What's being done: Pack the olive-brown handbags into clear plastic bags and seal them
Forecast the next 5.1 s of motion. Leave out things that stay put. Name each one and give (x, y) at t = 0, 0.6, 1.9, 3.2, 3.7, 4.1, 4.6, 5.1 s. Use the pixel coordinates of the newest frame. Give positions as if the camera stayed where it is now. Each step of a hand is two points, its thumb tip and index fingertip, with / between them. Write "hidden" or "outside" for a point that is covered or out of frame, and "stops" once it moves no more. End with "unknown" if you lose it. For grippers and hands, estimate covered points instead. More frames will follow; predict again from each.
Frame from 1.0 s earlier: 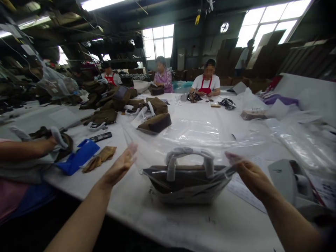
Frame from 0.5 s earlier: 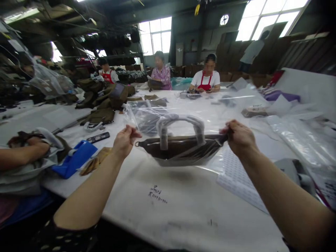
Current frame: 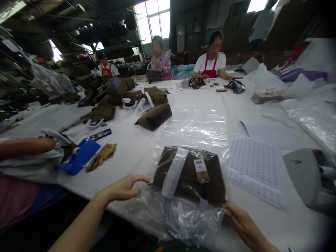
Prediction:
olive-brown handbag in clear plastic bag: (189, 178) (192, 175) (197, 169) stops
left hand: (144, 187)/(153, 181) (182, 155)/(188, 146) (257, 179)/(255, 175) (253, 179)/(254, 177) stops
right hand: (223, 209)/(222, 216) (230, 221)/(222, 219) (258, 186)/(258, 183) (258, 186)/(259, 186) (258, 185)/(259, 186) (258, 185)/(257, 185) (257, 185)/(258, 190) (258, 185)/(258, 187)

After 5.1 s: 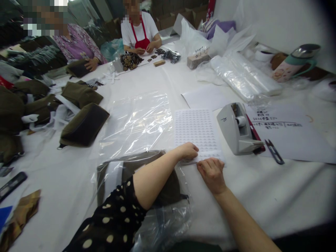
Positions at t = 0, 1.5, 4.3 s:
olive-brown handbag in clear plastic bag: (140, 178) (140, 194) (78, 191)
left hand: (195, 156)/(198, 153) (99, 225)/(101, 210) unknown
right hand: (199, 163)/(199, 165) (86, 193)/(103, 191) (41, 6)/(79, 26)

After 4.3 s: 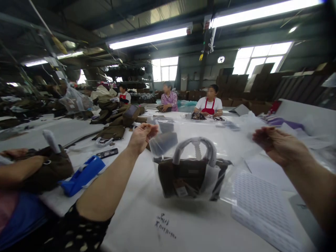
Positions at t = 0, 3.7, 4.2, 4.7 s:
olive-brown handbag in clear plastic bag: (190, 176) hidden (196, 195) (198, 193)

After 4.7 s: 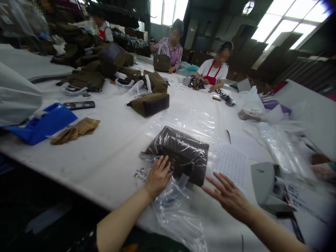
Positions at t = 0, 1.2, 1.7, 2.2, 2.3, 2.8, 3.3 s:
olive-brown handbag in clear plastic bag: (178, 155) (177, 182) (177, 175) (176, 171) (176, 171) (180, 174) (176, 182)
left hand: (171, 174)/(172, 163) (155, 214)/(162, 199) (167, 190)/(168, 175) (167, 188)/(171, 176) (167, 188)/(171, 176) (169, 190)/(173, 178) (170, 194)/(172, 180)
right hand: (220, 190)/(202, 187) (187, 200)/(191, 208) (258, 212)/(261, 209) (302, 202)/(306, 202) (306, 205)/(307, 204) (264, 193)/(266, 200) (164, 173)/(167, 166)

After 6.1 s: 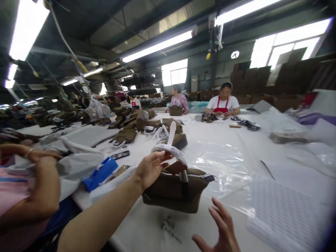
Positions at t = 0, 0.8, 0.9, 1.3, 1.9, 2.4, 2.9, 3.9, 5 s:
olive-brown handbag with white-wrapped handles: (176, 189) (236, 246) (234, 247) (234, 249) outside outside outside (212, 244) (211, 237)
left hand: (164, 153)/(168, 152) outside/(232, 226) outside/(232, 228) outside/(237, 241) outside outside/(164, 241) outside/(160, 235) (189, 248)/(185, 216) (181, 198)/(179, 204)
right hand: (202, 230)/(209, 213) outside outside outside outside outside outside outside/(249, 218) (206, 246)/(197, 220)

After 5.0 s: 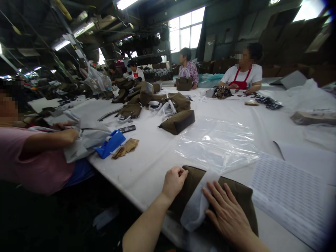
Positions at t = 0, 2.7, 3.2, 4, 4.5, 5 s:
olive-brown handbag with white-wrapped handles: (213, 203) (208, 191) (202, 201) stops
left hand: (186, 170)/(184, 175) (212, 195)/(209, 175) (204, 191)/(205, 172) (182, 153)/(185, 147) (192, 161)/(196, 155) (196, 155)/(195, 157)
right hand: (207, 208)/(201, 189) (213, 194)/(211, 178) (215, 195)/(216, 177) (256, 174)/(260, 162) (244, 174)/(246, 176) (238, 171)/(237, 175)

